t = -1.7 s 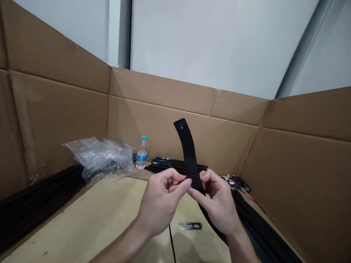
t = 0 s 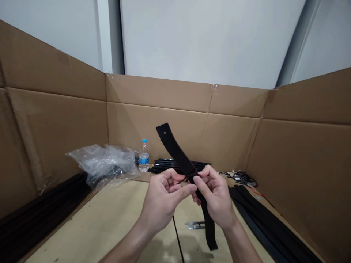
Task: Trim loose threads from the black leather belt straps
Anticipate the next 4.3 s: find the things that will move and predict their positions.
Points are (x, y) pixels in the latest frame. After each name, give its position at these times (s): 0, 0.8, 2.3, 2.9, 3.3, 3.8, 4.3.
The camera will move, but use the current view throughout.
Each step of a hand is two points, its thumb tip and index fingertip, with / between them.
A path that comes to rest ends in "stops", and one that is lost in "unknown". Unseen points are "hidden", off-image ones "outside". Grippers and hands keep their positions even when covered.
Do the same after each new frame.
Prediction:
black leather strap: (194, 176) (182, 177) (181, 179) (187, 184) (187, 181) (187, 177) (189, 181)
thin black cord: (177, 232) (170, 231) (170, 223) (172, 222) (175, 224) (169, 236) (170, 243)
left hand: (197, 186)/(184, 183) (188, 180)/(182, 175) (190, 189)/(179, 175) (187, 182)/(175, 185) (186, 173)/(172, 184) (191, 186)/(175, 183) (195, 193)/(176, 192)
right hand: (195, 175)/(199, 182) (187, 190)/(185, 179) (180, 191)/(185, 177) (187, 181)/(191, 188) (188, 177)/(192, 187) (194, 184)/(190, 180) (184, 202)/(194, 194)

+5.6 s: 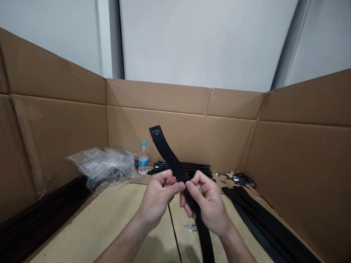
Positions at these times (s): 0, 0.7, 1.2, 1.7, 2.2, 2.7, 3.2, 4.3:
thin black cord: (173, 226) (170, 231) (172, 232) (168, 232) (170, 225) (169, 225) (169, 225) (173, 226)
left hand: (188, 182)/(175, 187) (189, 194)/(174, 185) (186, 182)/(173, 190) (190, 186)/(179, 183) (186, 180)/(177, 180) (184, 177)/(184, 175) (186, 188)/(185, 182) (184, 177)/(169, 182)
right hand: (188, 180)/(193, 189) (182, 201)/(182, 182) (182, 194)/(196, 192) (187, 177)/(193, 189) (183, 187)/(186, 174) (186, 187)/(181, 179) (178, 190)/(183, 189) (180, 190)/(188, 184)

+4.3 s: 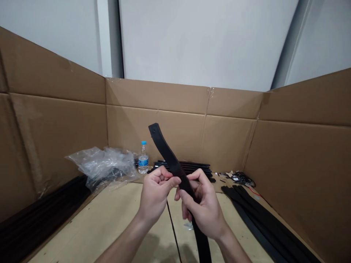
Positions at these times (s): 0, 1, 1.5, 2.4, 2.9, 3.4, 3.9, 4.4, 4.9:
black leather strap: (185, 186) (190, 193) (190, 192) (190, 192) (190, 191) (186, 190) stops
thin black cord: (172, 224) (177, 230) (177, 230) (177, 235) (178, 234) (177, 231) (177, 235) (178, 237) (178, 230)
left hand: (183, 176)/(169, 181) (180, 190)/(172, 183) (182, 189)/(174, 184) (183, 191)/(176, 188) (183, 187)/(177, 187) (180, 191)/(181, 189) (181, 194)/(189, 191) (181, 192)/(185, 194) (177, 182)/(176, 183)
right hand: (179, 189)/(187, 184) (185, 204)/(182, 177) (188, 205)/(184, 179) (187, 206)/(186, 183) (183, 198)/(190, 177) (188, 196)/(184, 190) (190, 201)/(186, 193) (192, 192)/(186, 184) (184, 193)/(187, 178)

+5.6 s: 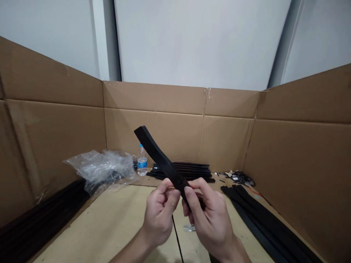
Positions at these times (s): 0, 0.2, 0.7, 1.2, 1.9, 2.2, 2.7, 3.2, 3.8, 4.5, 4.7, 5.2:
black leather strap: (184, 189) (184, 189) (183, 183) (183, 180) (182, 180) (183, 177) (172, 184) (171, 185) (172, 186) (182, 192) stops
thin black cord: (177, 234) (176, 235) (169, 232) (168, 236) (168, 229) (169, 239) (162, 228) (160, 224) (160, 225) (170, 231) stops
left hand: (178, 190)/(182, 196) (178, 190)/(181, 195) (176, 176)/(174, 181) (180, 176)/(172, 190) (175, 179)/(174, 187) (183, 182)/(179, 183) (172, 185)/(173, 174) (168, 178)/(164, 176) (169, 179)/(165, 171) (184, 191)/(178, 190) (182, 189)/(176, 188) (180, 182)/(172, 187)
right hand: (185, 191)/(181, 196) (186, 191)/(181, 197) (183, 185)/(174, 177) (182, 184)/(176, 177) (183, 180)/(176, 174) (185, 181)/(178, 168) (175, 203)/(171, 181) (175, 195)/(174, 210) (170, 191)/(178, 193) (179, 179)/(181, 189) (180, 177)/(177, 189) (180, 176)/(179, 189)

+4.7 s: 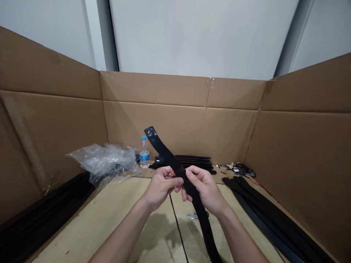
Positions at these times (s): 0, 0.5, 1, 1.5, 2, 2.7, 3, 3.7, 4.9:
black leather strap: (187, 184) (187, 183) (185, 181) (182, 182) (181, 181) (180, 181) (184, 183) (187, 179) (186, 182)
thin black cord: (177, 221) (178, 221) (175, 218) (174, 220) (175, 221) (169, 222) (172, 221) stops
left hand: (187, 180)/(180, 180) (185, 174)/(177, 179) (178, 167)/(168, 175) (185, 186)/(179, 178) (179, 177)/(175, 178) (181, 174)/(178, 178) (177, 172)/(174, 181) (177, 166)/(170, 179) (177, 169)/(170, 181)
right hand: (185, 169)/(181, 180) (185, 167)/(184, 180) (185, 171)/(177, 171) (178, 196)/(182, 186) (183, 170)/(187, 182) (177, 182)/(177, 175) (176, 181)/(185, 179) (184, 171)/(186, 175) (175, 184)/(185, 178)

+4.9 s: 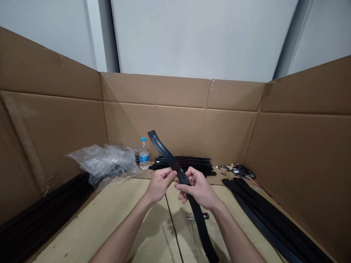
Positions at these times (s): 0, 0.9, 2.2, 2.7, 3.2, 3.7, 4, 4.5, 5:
black leather strap: (186, 183) (184, 182) (186, 187) (180, 175) (183, 183) (182, 183) (182, 184) (181, 178) (181, 177)
left hand: (178, 170)/(170, 182) (178, 170)/(171, 182) (179, 171)/(172, 182) (178, 168)/(171, 177) (177, 171)/(168, 178) (181, 179)/(174, 176) (176, 174)/(168, 179) (182, 179)/(172, 175) (179, 172)/(170, 178)
right hand: (175, 185)/(185, 180) (182, 175)/(187, 179) (181, 170)/(188, 179) (180, 178)/(182, 174) (181, 177)/(186, 180) (174, 186)/(180, 184) (180, 175)/(185, 181) (175, 187)/(178, 181) (182, 176)/(186, 180)

